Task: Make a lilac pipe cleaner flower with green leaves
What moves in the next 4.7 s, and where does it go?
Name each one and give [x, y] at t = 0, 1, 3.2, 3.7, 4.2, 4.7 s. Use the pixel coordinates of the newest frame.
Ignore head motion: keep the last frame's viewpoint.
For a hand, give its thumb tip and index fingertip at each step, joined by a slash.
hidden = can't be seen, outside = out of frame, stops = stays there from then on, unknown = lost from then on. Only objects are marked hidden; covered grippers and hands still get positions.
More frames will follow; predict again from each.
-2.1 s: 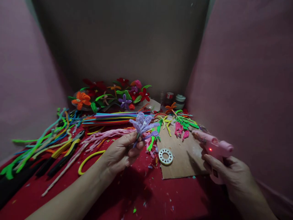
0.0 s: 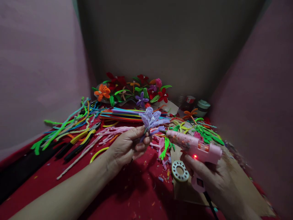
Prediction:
lilac pipe cleaner flower: [151, 120] [152, 121] [156, 126] [162, 133] [166, 132] [167, 133]
pink hot glue gun: [199, 150] [199, 152] [240, 183] [252, 197] stops
lilac pipe cleaner petal: [158, 130] [158, 130] [158, 130] [174, 140] [197, 155] [180, 145]
left hand: [149, 129]/[148, 135] [148, 129]/[148, 135] [153, 134]/[152, 141] [157, 142]/[157, 150] [163, 144]/[165, 149] [165, 144]/[164, 154]
right hand: [184, 156]/[180, 153] [185, 158]/[179, 161] [240, 186]/[243, 186] [170, 154]/[165, 152] [175, 157]/[175, 160] [164, 154]/[163, 151]

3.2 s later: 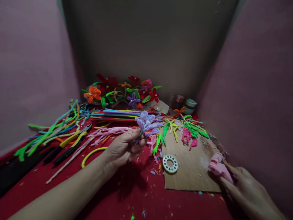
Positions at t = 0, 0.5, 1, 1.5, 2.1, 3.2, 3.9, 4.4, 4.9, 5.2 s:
lilac pipe cleaner flower: [146, 123] [151, 130] [154, 128] [155, 129] [157, 133] [162, 138] [163, 139] [162, 137] [163, 139] [165, 138]
pink hot glue gun: [221, 169] [227, 178] stops
lilac pipe cleaner petal: [154, 131] [165, 138] [179, 146] [167, 139] [166, 140] [169, 147] [171, 148] hidden hidden hidden
left hand: [143, 131]/[143, 138] [147, 138]/[147, 145] [152, 139]/[154, 144] [153, 139]/[153, 148] [153, 141]/[151, 151] [156, 145]/[153, 158] [150, 154]/[155, 156] [156, 151]/[153, 158] [157, 150]/[152, 160] [157, 148]/[161, 144]
right hand: [221, 172]/[223, 172] [158, 147]/[154, 147] [161, 149]/[161, 151] [152, 147]/[151, 145] [150, 146]/[152, 143] [151, 150]/[155, 153] [155, 149]/[163, 151] [155, 150]/[160, 153] [155, 151]/[161, 157] [155, 148]/[156, 151]

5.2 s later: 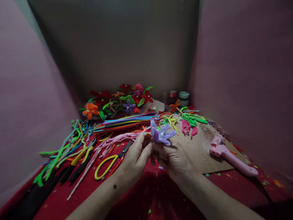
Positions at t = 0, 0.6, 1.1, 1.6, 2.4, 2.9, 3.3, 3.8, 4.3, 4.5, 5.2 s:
lilac pipe cleaner flower: [160, 134] [159, 134] [150, 129] [142, 127] [140, 127] [142, 128] [148, 132] [153, 134] [155, 134] [156, 133] [159, 129]
white round spool with holes: hidden hidden [173, 158] [177, 156] [157, 147] hidden hidden hidden hidden hidden hidden
left hand: [155, 144]/[159, 140] [147, 148]/[153, 133] [148, 142]/[149, 148] [147, 137]/[148, 139] [145, 136]/[148, 137] [149, 137]/[150, 140] [156, 142]/[157, 148] [156, 144]/[157, 150] [158, 144]/[158, 152] [157, 144]/[158, 153] [154, 147]/[156, 140]
right hand: [152, 144]/[155, 146] [152, 143]/[159, 146] [162, 145]/[157, 143] [176, 157]/[168, 143] [160, 150]/[153, 132] [159, 141]/[160, 147] [155, 140]/[156, 147] [153, 141]/[155, 148] [153, 144]/[149, 141] [154, 142]/[154, 139] [155, 138]/[153, 140]

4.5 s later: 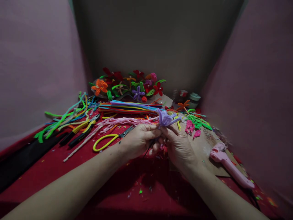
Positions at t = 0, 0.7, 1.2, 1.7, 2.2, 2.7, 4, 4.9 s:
left hand: [164, 131]/[163, 140] [158, 134]/[162, 128] [159, 129]/[161, 129] [161, 126]/[160, 127] [161, 128]/[159, 129] [161, 126]/[158, 134] [161, 128]/[157, 135] [160, 126]/[155, 137]
right hand: [162, 128]/[162, 125] [163, 125]/[160, 127] [161, 126]/[158, 128] [163, 126]/[161, 127] [163, 127]/[161, 130] stops

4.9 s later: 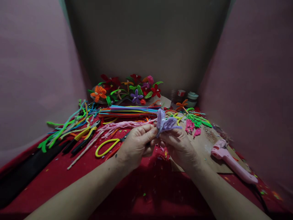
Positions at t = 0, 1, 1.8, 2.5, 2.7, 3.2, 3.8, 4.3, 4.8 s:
lilac pipe cleaner flower: [165, 123] [166, 123] [163, 122] [166, 122] [166, 121] [162, 120] [164, 119] [165, 119] [162, 115]
left hand: [158, 128]/[155, 139] [160, 136]/[158, 126] [159, 132]/[158, 135] [162, 132]/[160, 137] [159, 135]/[160, 136] [160, 130]/[159, 136] [162, 134]/[158, 141] [162, 131]/[159, 140] [159, 127]/[157, 133]
right hand: [160, 135]/[160, 133] [161, 131]/[160, 128] [159, 132]/[159, 132] [160, 132]/[160, 134] [161, 130]/[159, 130] [160, 129]/[157, 131] [162, 130]/[160, 128] [162, 130]/[157, 128] [158, 124]/[156, 125]

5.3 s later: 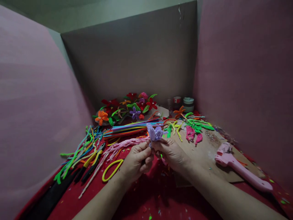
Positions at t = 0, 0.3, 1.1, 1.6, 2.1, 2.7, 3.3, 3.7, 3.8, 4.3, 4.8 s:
left hand: [152, 147]/[151, 153] [155, 147]/[154, 151] [153, 145]/[151, 152] [151, 149]/[150, 155] [153, 151]/[154, 150] [152, 147]/[152, 154] [153, 147]/[154, 155] [153, 150]/[154, 155] [154, 149]/[154, 155] [153, 149]/[152, 156] [152, 149]/[154, 159]
right hand: [152, 145]/[152, 147] [154, 142]/[153, 142] [151, 143]/[148, 143] [152, 146]/[148, 149] [153, 144]/[150, 146] [153, 143]/[150, 145] [153, 144]/[151, 144] [151, 144]/[149, 142] [152, 144]/[149, 141] [153, 146]/[149, 146] [153, 146]/[148, 145]

